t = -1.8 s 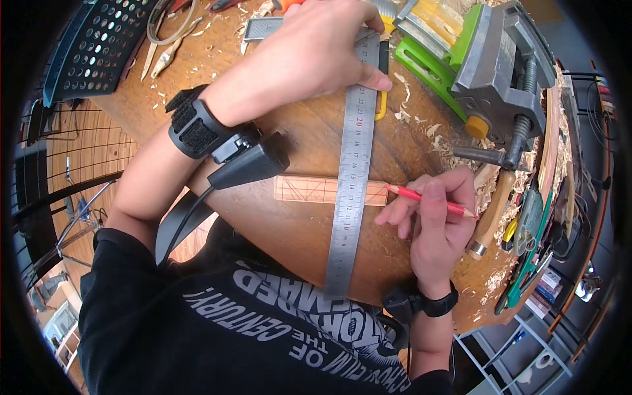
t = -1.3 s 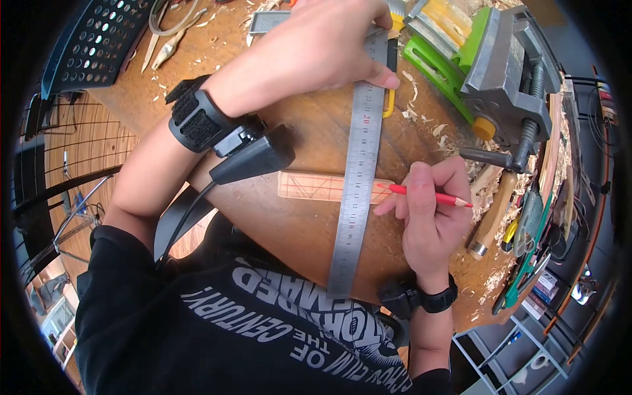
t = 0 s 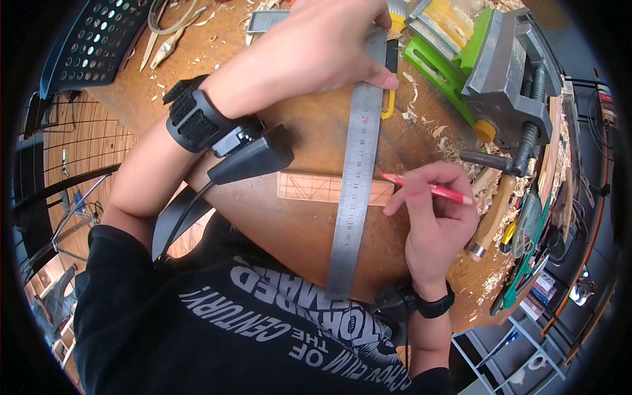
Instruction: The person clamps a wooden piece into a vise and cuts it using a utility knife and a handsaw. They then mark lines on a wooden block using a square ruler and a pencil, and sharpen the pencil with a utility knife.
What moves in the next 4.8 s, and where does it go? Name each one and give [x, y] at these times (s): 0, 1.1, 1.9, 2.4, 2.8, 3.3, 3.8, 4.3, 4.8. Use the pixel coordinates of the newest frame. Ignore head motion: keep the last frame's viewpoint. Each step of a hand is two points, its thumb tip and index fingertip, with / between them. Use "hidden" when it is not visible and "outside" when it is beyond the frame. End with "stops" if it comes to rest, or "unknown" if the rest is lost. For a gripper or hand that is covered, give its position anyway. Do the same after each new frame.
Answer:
red pencil: [427, 188] [459, 200] [424, 199] [418, 199] stops
right hand: [405, 175]/[414, 172] [465, 209]/[436, 182] [404, 187]/[403, 187] [401, 188]/[400, 188] [392, 187]/[396, 185] unknown

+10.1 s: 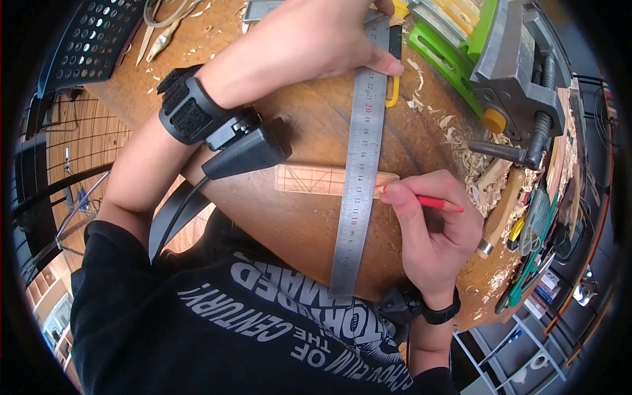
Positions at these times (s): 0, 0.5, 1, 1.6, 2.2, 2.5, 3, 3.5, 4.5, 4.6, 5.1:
right hand: [384, 189]/[396, 188] [383, 192]/[397, 192] [388, 189]/[398, 195] [395, 180]/[401, 177] unknown

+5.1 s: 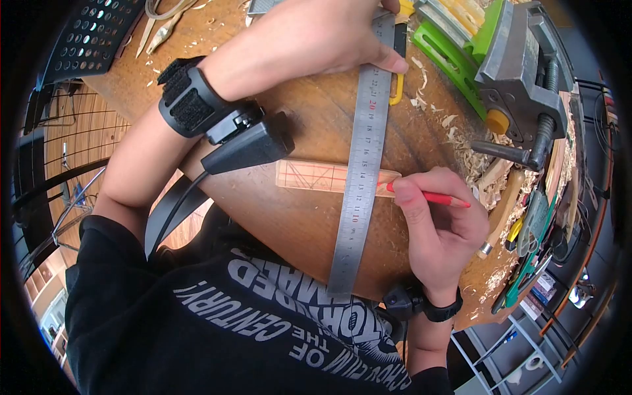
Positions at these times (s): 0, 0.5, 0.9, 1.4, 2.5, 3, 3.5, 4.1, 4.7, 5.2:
red pencil: [425, 196] [424, 198] [425, 193] [428, 192] [432, 189] [429, 193] [427, 196] [425, 194] [425, 195] [435, 181]
right hand: [393, 187]/[401, 184] [398, 186]/[403, 188] [394, 186]/[401, 182] [402, 182]/[406, 181] [408, 177]/[411, 182] [403, 181]/[406, 183] [399, 185]/[403, 186] [397, 188]/[402, 186] [396, 186]/[402, 183] [406, 178]/[412, 167]

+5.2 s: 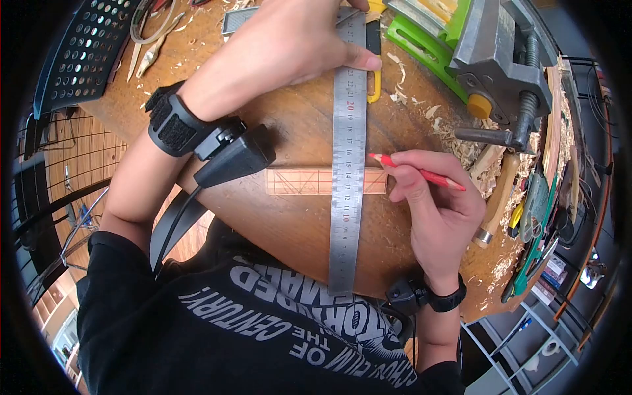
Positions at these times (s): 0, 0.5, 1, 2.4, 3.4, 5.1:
right hand: [389, 173]/[394, 162] [398, 173]/[404, 170] [388, 177]/[393, 172] [398, 173]/[404, 167] [387, 175]/[397, 172] [382, 175]/[393, 172]

